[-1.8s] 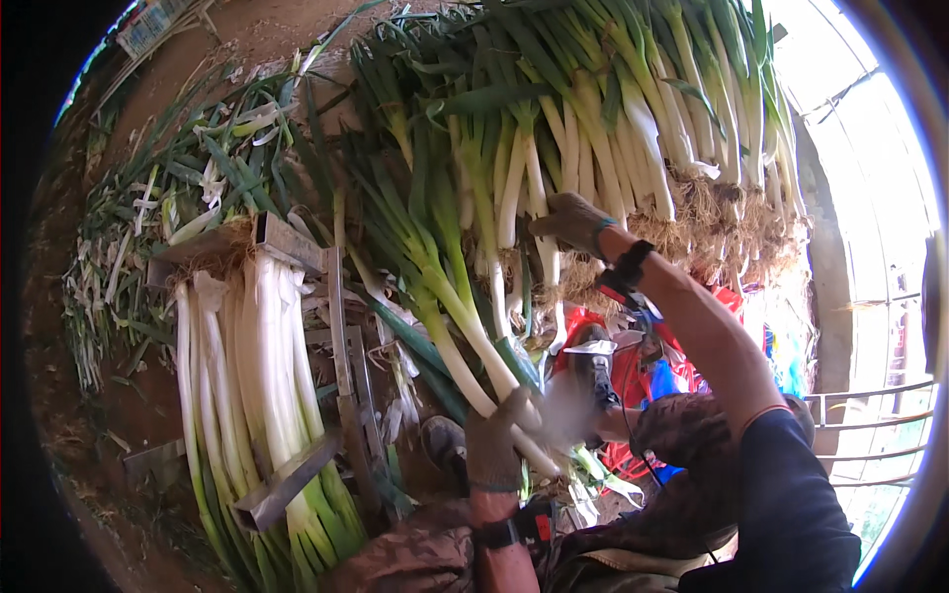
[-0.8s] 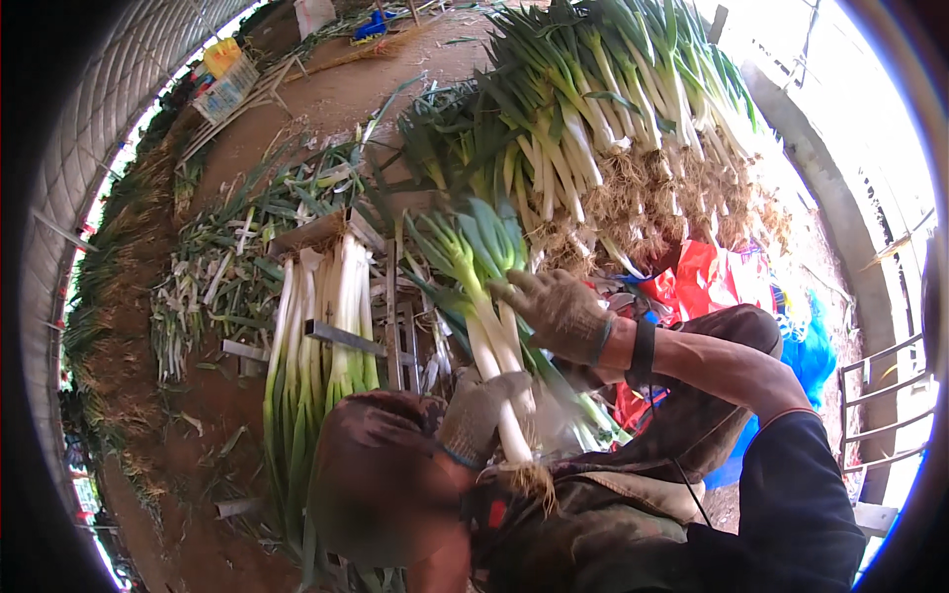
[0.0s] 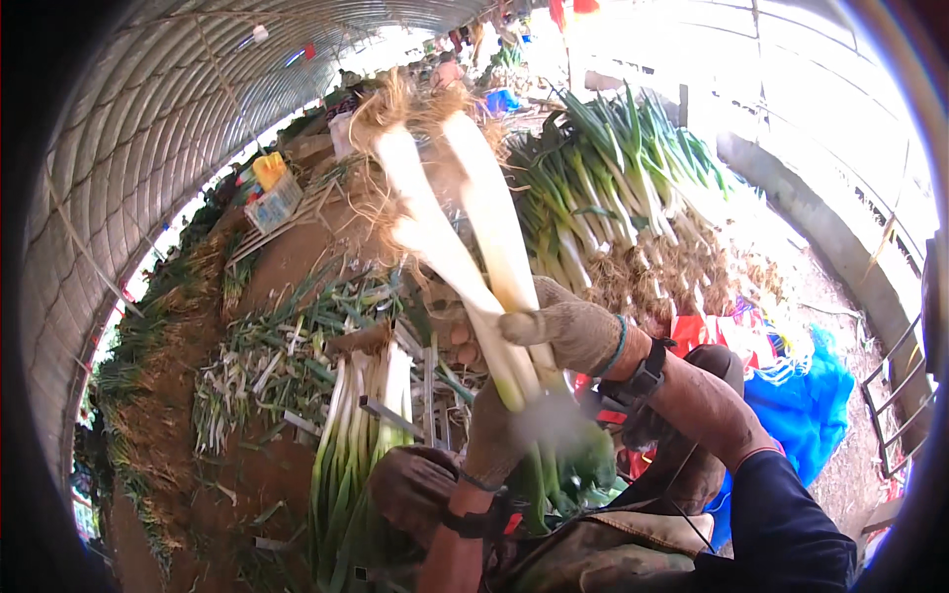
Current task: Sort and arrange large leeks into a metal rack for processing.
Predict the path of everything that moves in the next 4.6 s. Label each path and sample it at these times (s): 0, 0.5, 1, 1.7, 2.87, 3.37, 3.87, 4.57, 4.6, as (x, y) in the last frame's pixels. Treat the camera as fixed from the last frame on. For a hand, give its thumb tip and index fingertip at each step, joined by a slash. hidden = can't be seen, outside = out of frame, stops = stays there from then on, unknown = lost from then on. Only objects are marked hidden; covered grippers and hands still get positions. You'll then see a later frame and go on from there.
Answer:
bunch of large leeks: (512, 326) (484, 348) (481, 380) (556, 332) (197, 389) (349, 422) (359, 413) (372, 395) (372, 395)
left hand: (566, 377)/(542, 348) (522, 384)/(494, 360) (487, 375)/(481, 374) (539, 389)/(527, 361) (205, 429)/(185, 402) (361, 438)/(349, 438) (365, 443)/(353, 419) (377, 439)/(364, 422) (378, 435)/(363, 418)
right hand: (493, 330)/(464, 311) (467, 364)/(472, 303) (504, 348)/(503, 312) (535, 290)/(527, 281) (320, 383)/(297, 357) (459, 366)/(461, 368) (374, 391)/(371, 384) (502, 358)/(518, 351) (504, 361)/(519, 353)

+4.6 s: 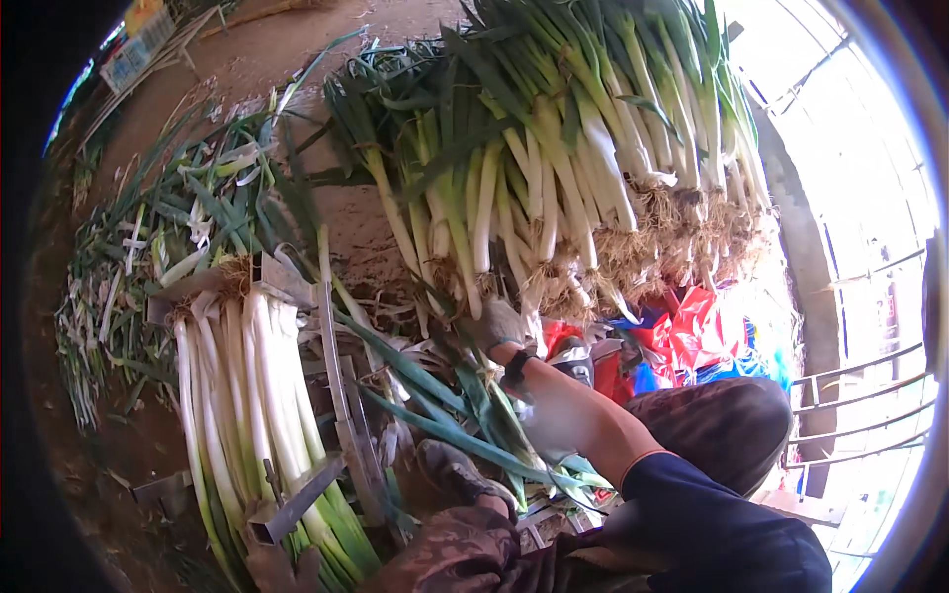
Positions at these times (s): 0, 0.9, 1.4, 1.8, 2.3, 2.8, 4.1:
bunch of large leeks: hidden (395, 181) (419, 195) (413, 204) (424, 193) (440, 192) (633, 328)
left hand: (306, 539)/(260, 503) (298, 550)/(258, 523) (293, 540)/(260, 512) (295, 531)/(250, 492) (298, 550)/(250, 505) (297, 535)/(244, 494) (296, 584)/(250, 544)
right hand: (467, 319)/(489, 303) (444, 238)/(450, 221) (467, 254)/(470, 252) (451, 266)/(475, 250) (476, 251)/(477, 251) (451, 265)/(461, 263) (716, 401)/(718, 376)

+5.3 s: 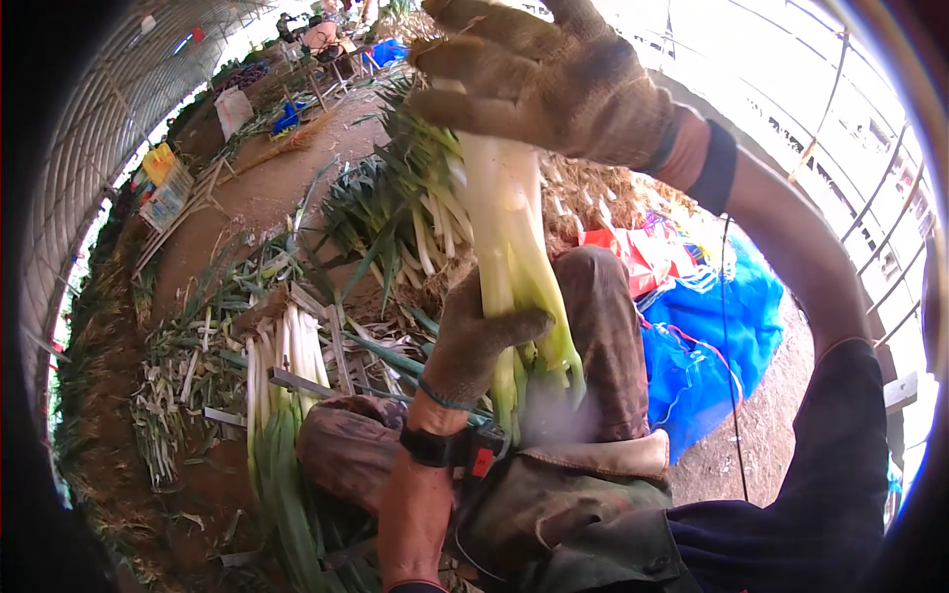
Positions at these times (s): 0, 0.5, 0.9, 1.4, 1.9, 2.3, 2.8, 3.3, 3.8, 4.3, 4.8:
bunch of large leeks: (519, 289) (449, 268) (430, 308) (429, 278) (418, 260) (404, 275) (418, 268) (310, 251) (328, 288) (368, 296) (438, 324)
long green leek leaf with pale sheath: hidden (490, 275) (535, 172) hidden hidden hidden hidden (463, 266) stops
left hand: (543, 324)/(535, 278) (472, 310)/(462, 280) (453, 322)/(443, 301) (456, 295)/(451, 275) (442, 265)/(432, 255) (412, 272)/(404, 252) (470, 282)/(452, 263) (328, 224)/(309, 221) (341, 284)/(316, 240) (406, 315)/(392, 288) (475, 372)/(476, 337)
right hand: (462, 73)/(412, 70) (474, 264)/(469, 247) (524, 4)/outside (380, 260)/(382, 244) (366, 218)/(364, 208) (367, 246)/(371, 234) (361, 228)/(334, 221) (551, 369)/(548, 360) (439, 367)/(409, 346) (383, 296)/(397, 166) (445, 232)/(428, 218)

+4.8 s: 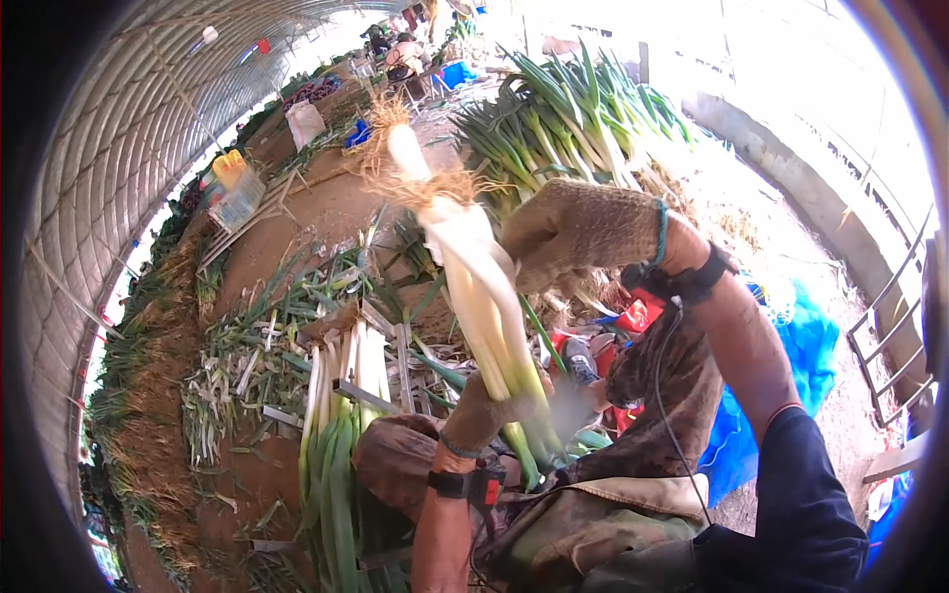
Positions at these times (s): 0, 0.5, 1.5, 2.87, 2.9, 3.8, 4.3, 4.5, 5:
bunch of large leeks: (504, 363) (535, 360) (640, 398) (580, 317) (579, 316) (585, 318) (599, 346) (583, 353) (449, 155)
left hand: (533, 407)/(538, 375) (552, 414)/(559, 391) (618, 437)/(620, 412) (600, 356)/(594, 343) (598, 356)/(593, 342) (593, 364)/(576, 352) (619, 413)/(598, 376) (619, 421)/(607, 373) (368, 259)/(358, 227)
right hand: (516, 288)/(501, 270) (615, 213)/(558, 153) (681, 324)/(680, 297) (573, 252)/(554, 241) (577, 247)/(558, 234) (583, 260)/(558, 262) (585, 319)/(558, 284) (586, 351)/(530, 302) (418, 254)/(377, 193)

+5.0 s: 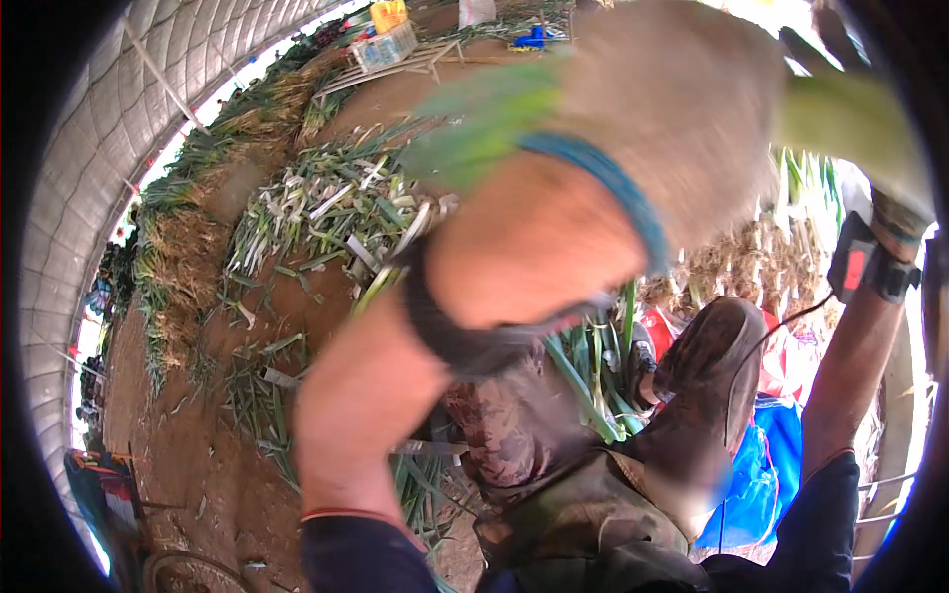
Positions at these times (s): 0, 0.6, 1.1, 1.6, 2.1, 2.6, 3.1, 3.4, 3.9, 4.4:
bunch of large leeks: (816, 116) (323, 306) (392, 243) (376, 242) (374, 254) (383, 245) (384, 253) (394, 245) (398, 234) (398, 234)
left hand: (712, 129)/(710, 97) (322, 339)/(309, 328) (388, 261)/(381, 260) (371, 273)/(355, 248) (366, 278)/(355, 251) (374, 267)/(368, 243) (374, 272)/(374, 247) (376, 267)/(377, 245) (376, 258)/(377, 224) (591, 197)/(593, 173)
right hand: (759, 162)/(721, 84) (493, 188)/(493, 194) (414, 211)/(417, 219) (393, 210)/(414, 215) (388, 213)/(391, 224) (403, 188)/(415, 207) (408, 199)/(415, 211) (417, 208)/(426, 205) (620, 203)/(624, 206) (598, 252)/(595, 245)

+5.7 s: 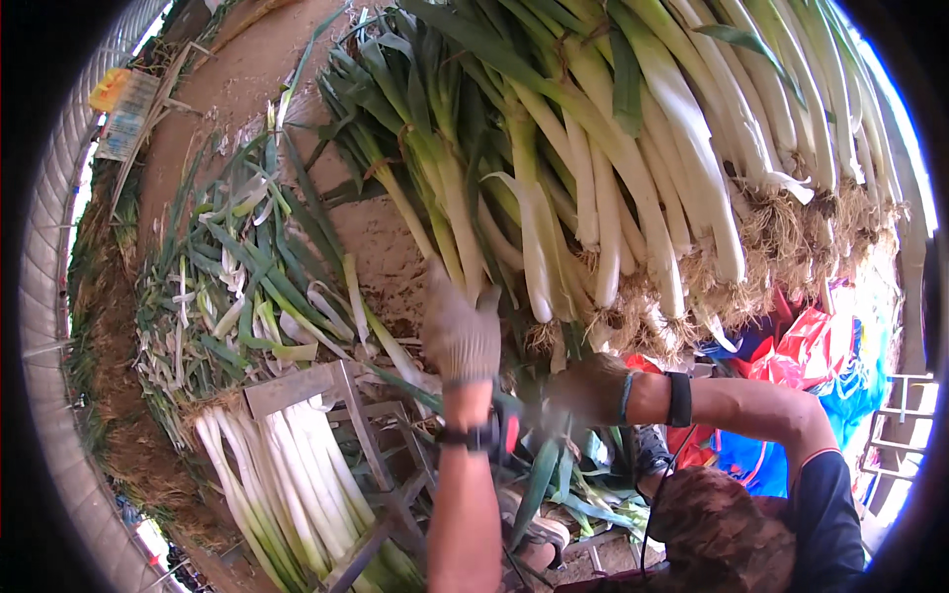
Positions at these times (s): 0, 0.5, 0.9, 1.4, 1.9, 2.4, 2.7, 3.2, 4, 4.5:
bunch of large leeks: (457, 215) (310, 280) (406, 337) (420, 342) (439, 353) (465, 350) (463, 356) (495, 316) (484, 358) (485, 469)
white peeled leek sheath: hidden hidden hidden hidden hidden (451, 414) (472, 408) (444, 428) (464, 437) (464, 437)
left hand: (488, 313)/(443, 287) (382, 408)/(368, 397) (460, 424)/(474, 414) (443, 437)/(455, 427) (472, 434)/(476, 423) (477, 441)/(475, 429) (504, 436)/(496, 425) (450, 470)/(421, 471) (532, 460)/(547, 455) (549, 548)/(565, 530)
right hand: (566, 402)/(560, 392) (497, 384)/(486, 341) (464, 308)/(486, 277) (461, 418)/(484, 375) (490, 423)/(498, 390) (527, 428)/(518, 409) (519, 462)/(509, 446) (566, 462)/(531, 399) (537, 478)/(531, 429) (592, 568)/(557, 513)

